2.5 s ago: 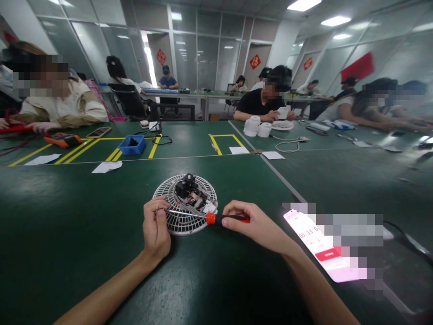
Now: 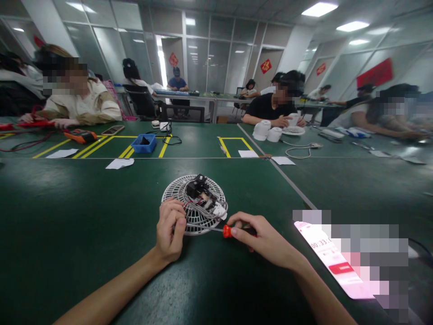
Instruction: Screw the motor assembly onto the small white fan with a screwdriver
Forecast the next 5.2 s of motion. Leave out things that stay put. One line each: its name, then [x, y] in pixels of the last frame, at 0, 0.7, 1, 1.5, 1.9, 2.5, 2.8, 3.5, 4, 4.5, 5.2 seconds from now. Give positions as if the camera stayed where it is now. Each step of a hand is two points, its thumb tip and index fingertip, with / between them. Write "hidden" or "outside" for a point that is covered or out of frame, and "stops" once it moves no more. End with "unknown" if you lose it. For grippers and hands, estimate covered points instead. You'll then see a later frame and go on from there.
red and black screwdriver: [227, 232] [229, 230] [229, 230] [252, 215] [255, 214] [252, 215] [254, 214] [252, 214] [253, 214] [250, 215] [249, 219]
left hand: [181, 218]/[185, 224] [183, 217]/[185, 223] [185, 218]/[188, 221] [193, 234]/[197, 225] [202, 211]/[205, 197] [203, 198]/[203, 193] [203, 200]/[202, 195] stops
right hand: [229, 232]/[228, 231] [232, 240]/[231, 229] [231, 241]/[234, 231] [252, 224]/[258, 217] [255, 223]/[262, 218] [252, 221]/[260, 218] [254, 222]/[261, 217] [253, 220]/[258, 217] [254, 221]/[259, 218] [251, 220]/[255, 220] [250, 230]/[256, 223]

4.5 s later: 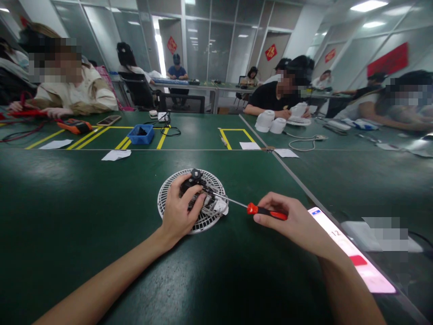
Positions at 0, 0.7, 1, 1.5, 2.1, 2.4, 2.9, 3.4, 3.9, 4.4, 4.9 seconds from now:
left hand: [202, 195]/[202, 188] [202, 195]/[201, 189] [202, 195]/[201, 190] [200, 194]/[200, 185] [199, 195]/[201, 184] [199, 195]/[204, 184] [199, 195]/[200, 183] [198, 196]/[203, 186] [198, 196]/[203, 187] [199, 195]/[200, 177] [200, 194]/[200, 177]
right hand: [253, 213]/[257, 213] [251, 224]/[258, 216] [255, 211]/[258, 220] [253, 221]/[256, 215] [255, 207]/[255, 219] [253, 228]/[258, 214] [253, 223]/[262, 212] [251, 216]/[257, 213] [252, 205]/[256, 223] [253, 215]/[261, 208] [255, 203]/[255, 215]

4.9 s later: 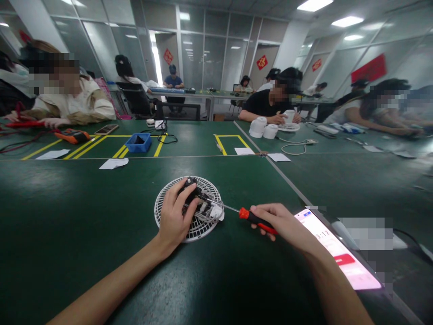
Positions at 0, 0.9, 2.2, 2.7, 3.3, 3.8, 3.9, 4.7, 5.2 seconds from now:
right hand: [247, 208]/[249, 219] [248, 219]/[246, 219] [251, 205]/[255, 201] [250, 206]/[256, 208] [250, 206]/[255, 207] [255, 197]/[254, 205] [254, 198]/[254, 205] [253, 200]/[252, 206] [251, 203]/[250, 207]

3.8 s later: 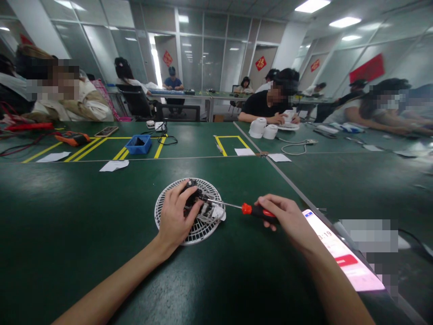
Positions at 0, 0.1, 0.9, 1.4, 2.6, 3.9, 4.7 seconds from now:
left hand: [199, 202]/[196, 187] [199, 201]/[196, 187] [198, 202]/[196, 187] [199, 201]/[195, 187] [199, 201]/[195, 187] [197, 203]/[198, 196] [199, 201]/[198, 198]
right hand: [256, 198]/[255, 206] [255, 199]/[255, 207] [254, 201]/[254, 207] [252, 204]/[251, 208] [253, 203]/[248, 198] [253, 201]/[248, 203] [255, 204]/[252, 204]

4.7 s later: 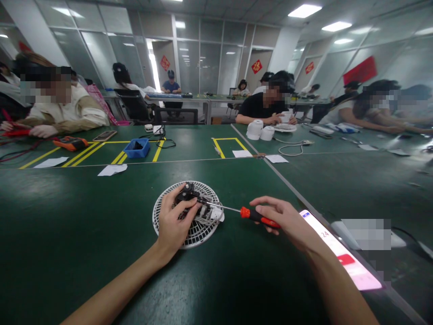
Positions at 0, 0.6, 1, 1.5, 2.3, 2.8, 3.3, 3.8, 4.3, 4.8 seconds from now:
right hand: [253, 206]/[249, 205] [253, 200]/[248, 208] [254, 204]/[253, 203] [254, 210]/[254, 203] [252, 205]/[247, 203] [254, 210]/[251, 205] [254, 200]/[246, 206] [253, 211]/[253, 195] [254, 212]/[252, 200] [252, 208]/[248, 203]

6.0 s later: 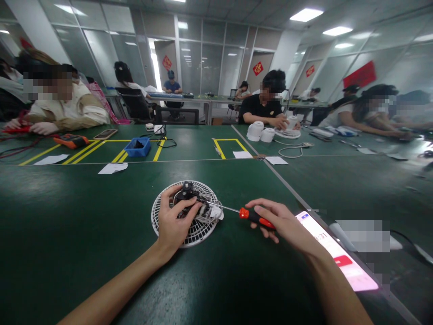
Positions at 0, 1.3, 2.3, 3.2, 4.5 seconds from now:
red and black screwdriver: [244, 213] [244, 210] [244, 211] [244, 212] [285, 213]
right hand: [252, 204]/[244, 206] [254, 215]/[251, 199] [255, 202]/[247, 201] [252, 210]/[250, 205] [283, 183]/[283, 180]

